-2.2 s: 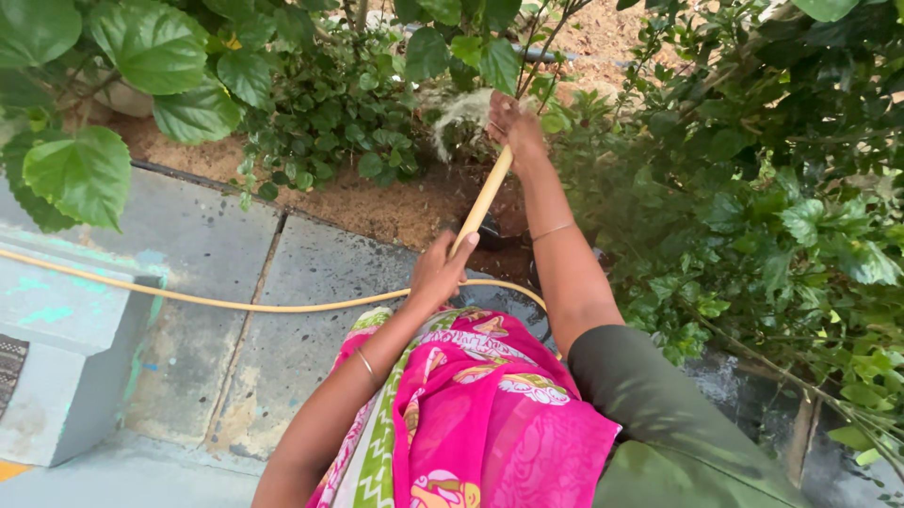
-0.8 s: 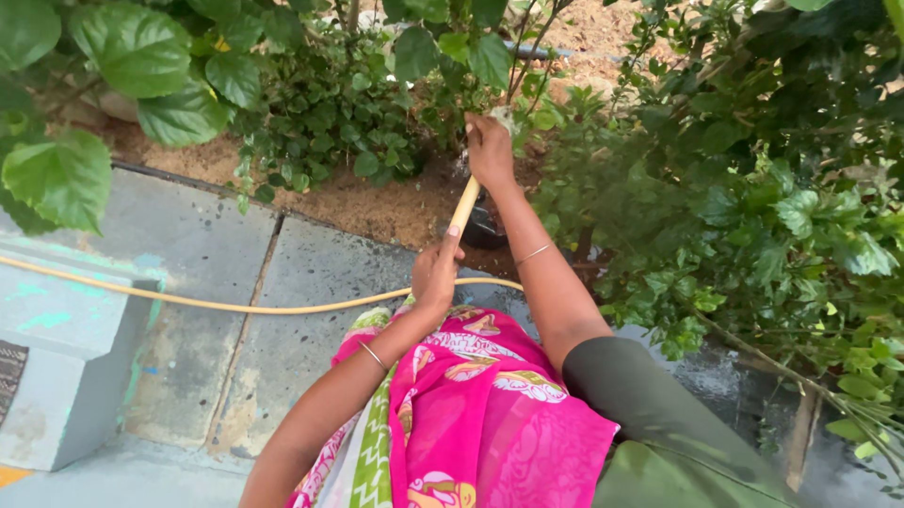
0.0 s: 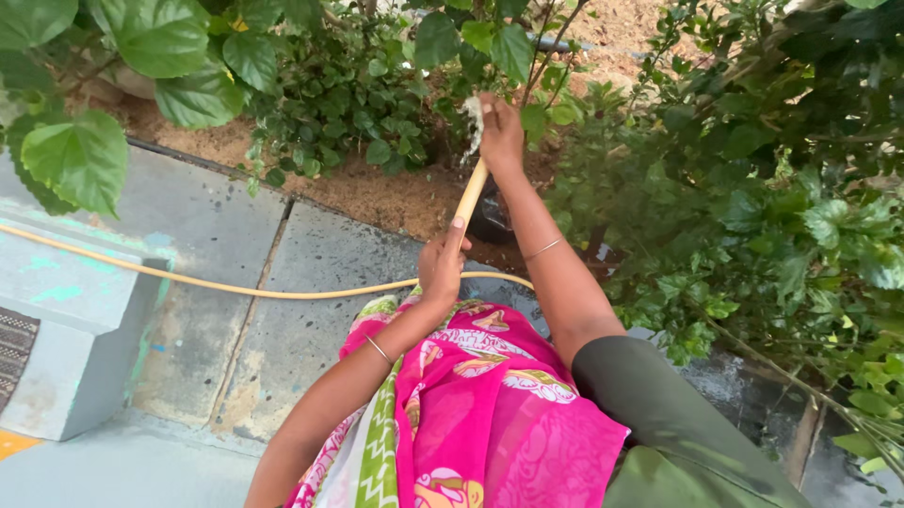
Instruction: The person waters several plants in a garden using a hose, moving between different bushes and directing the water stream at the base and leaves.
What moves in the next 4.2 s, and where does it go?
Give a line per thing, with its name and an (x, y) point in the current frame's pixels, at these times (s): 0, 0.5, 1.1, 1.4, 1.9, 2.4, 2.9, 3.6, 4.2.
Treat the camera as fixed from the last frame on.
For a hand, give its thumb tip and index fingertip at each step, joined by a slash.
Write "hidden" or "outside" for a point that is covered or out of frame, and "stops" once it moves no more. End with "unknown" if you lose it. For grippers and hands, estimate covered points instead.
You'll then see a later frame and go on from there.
yellow garden hose: (472, 192) (466, 197) (454, 194) (432, 209) (378, 254) (360, 269) (380, 248) (419, 226) (416, 221)
left hand: (456, 223)/(465, 251) (451, 221)/(461, 251) (437, 218)/(448, 247) (410, 235)/(425, 263) (350, 281)/(364, 308) (330, 297)/(344, 325) (345, 277)/(357, 306) (382, 247)/(390, 277) (380, 244)/(386, 274)
right hand: (490, 106)/(486, 95) (471, 115)/(467, 107) (467, 112)/(464, 102) (446, 128)/(443, 118) (400, 176)/(401, 168) (387, 189)/(386, 180) (406, 171)/(404, 161) (442, 168)/(446, 174) (443, 160)/(436, 153)

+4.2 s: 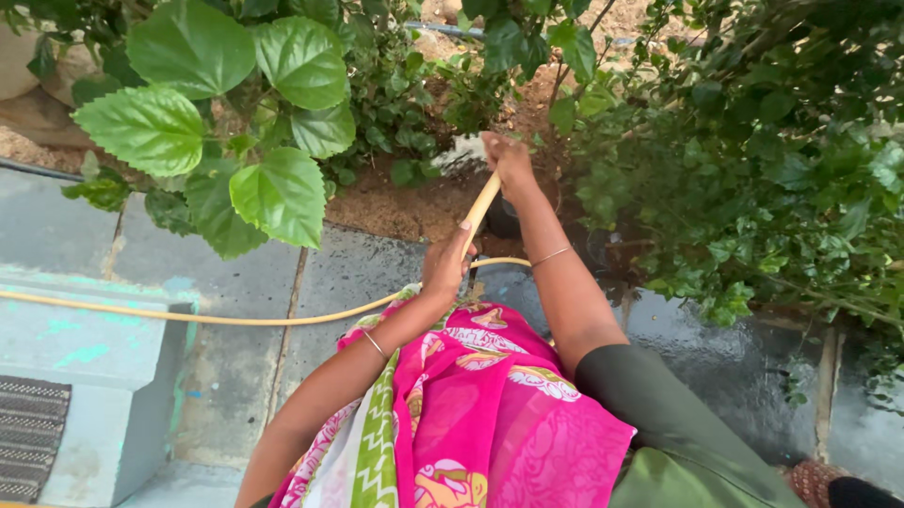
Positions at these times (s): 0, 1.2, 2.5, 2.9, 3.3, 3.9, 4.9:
yellow garden hose: (482, 205) (483, 206) (481, 201) (472, 203) (500, 200) (491, 198) (576, 241)
left hand: (464, 226)/(470, 256) (453, 221)/(472, 250) (465, 230)/(464, 264) (464, 222)/(472, 247) (492, 229)/(504, 263) (480, 229)/(483, 265) (550, 262)/(543, 282)
right hand: (492, 143)/(483, 138) (502, 136)/(493, 127) (530, 131)/(525, 120) (485, 175)/(470, 173) (517, 127)/(495, 134) (506, 112)/(484, 122) (647, 174)/(617, 173)

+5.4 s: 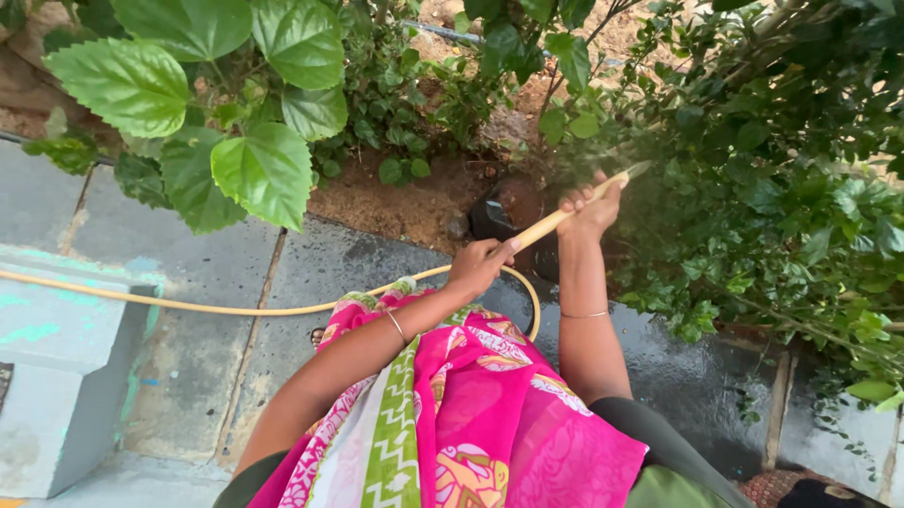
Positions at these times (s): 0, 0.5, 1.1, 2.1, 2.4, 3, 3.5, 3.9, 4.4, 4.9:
yellow garden hose: (542, 229) (533, 221) (524, 223) (512, 218) (511, 222) (508, 229) (448, 226) (431, 229) stops
left hand: (515, 242)/(507, 265) (507, 239)/(498, 264) (501, 236)/(491, 262) (483, 235)/(480, 260) (483, 236)/(479, 263) (489, 249)/(486, 274) (459, 254)/(446, 272) (438, 244)/(426, 275) stops
right hand: (625, 184)/(599, 174) (609, 169)/(585, 164) (600, 184)/(576, 175) (574, 179)/(556, 172) (576, 178)/(556, 173) (545, 151)/(521, 162) (466, 141)/(447, 158) (468, 153)/(447, 159) (441, 148)/(422, 164) (461, 161)/(440, 170)

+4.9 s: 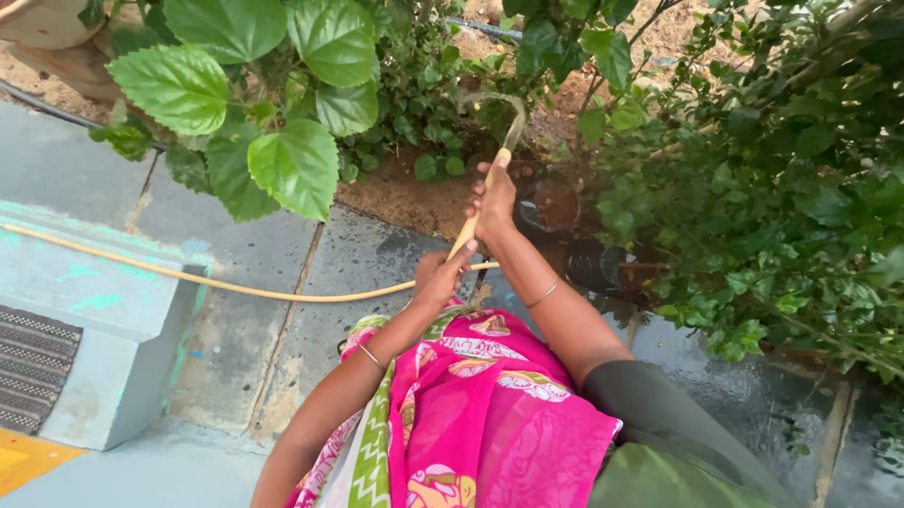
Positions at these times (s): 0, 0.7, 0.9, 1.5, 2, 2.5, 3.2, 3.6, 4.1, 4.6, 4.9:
yellow garden hose: (468, 231) (468, 231) (463, 232) (460, 248) (469, 273) (531, 275) (625, 289) stops
left hand: (471, 245)/(464, 274) (470, 246)/(460, 276) (468, 246)/(460, 276) (466, 268)/(458, 296) (473, 290)/(469, 318) (538, 296)/(522, 325) (632, 309)/(599, 334) (638, 312)/(605, 335) (634, 312)/(603, 333) stops
right hand: (501, 161)/(480, 170) (495, 168)/(474, 180) (485, 163)/(465, 177) (479, 179)/(460, 193) (486, 202)/(467, 216) (559, 213)/(537, 222) (672, 237)/(647, 237) (683, 241)/(658, 242) (657, 241)/(663, 241) (662, 235)/(669, 237) (656, 237)/(660, 239)

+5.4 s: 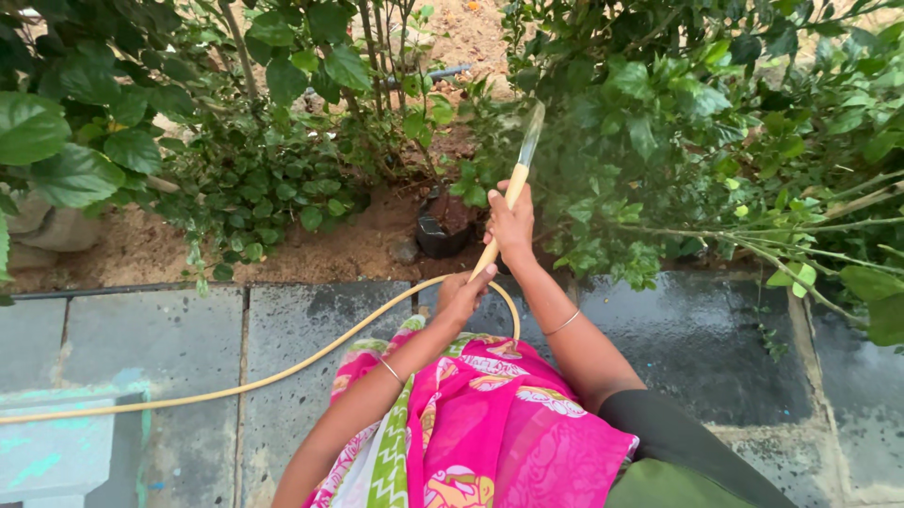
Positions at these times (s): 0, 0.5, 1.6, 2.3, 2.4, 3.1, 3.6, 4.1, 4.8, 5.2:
yellow garden hose: (489, 255) (492, 256) (516, 268) (511, 272) (511, 266) (527, 244) (521, 235) stops
left hand: (491, 268)/(481, 296) (494, 270)/(483, 300) (513, 283)/(495, 309) (509, 283)/(493, 307) (509, 279)/(496, 302) (528, 261)/(517, 277) (522, 255)/(509, 271) stops
right hand: (492, 194)/(502, 189) (497, 198)/(505, 197) (532, 216)/(540, 215) (529, 217)/(536, 216) (533, 202)/(533, 208) (548, 167)/(533, 184) (546, 164)/(531, 179) (542, 166)/(529, 183) (551, 168)/(535, 184) (553, 168)/(536, 184)

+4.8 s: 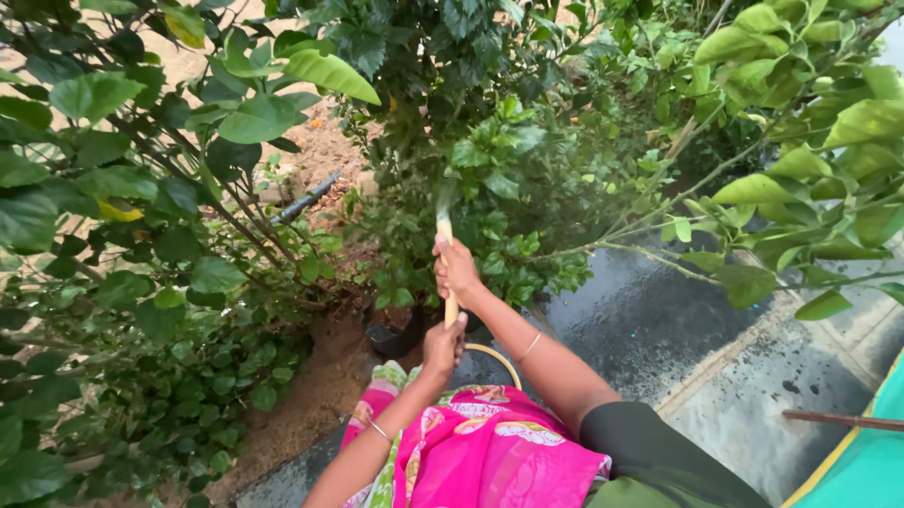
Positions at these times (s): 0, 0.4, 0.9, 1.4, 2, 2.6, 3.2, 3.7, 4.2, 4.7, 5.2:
right hand: (440, 236)/(437, 254) (441, 235)/(437, 253) (437, 233)/(434, 252) (417, 254)/(426, 257) (414, 271)/(418, 260) (410, 273)/(411, 260) (421, 267)/(416, 255) (425, 268)/(420, 257) (425, 268)/(428, 265) (449, 247)/(447, 256) (427, 250)/(428, 260)

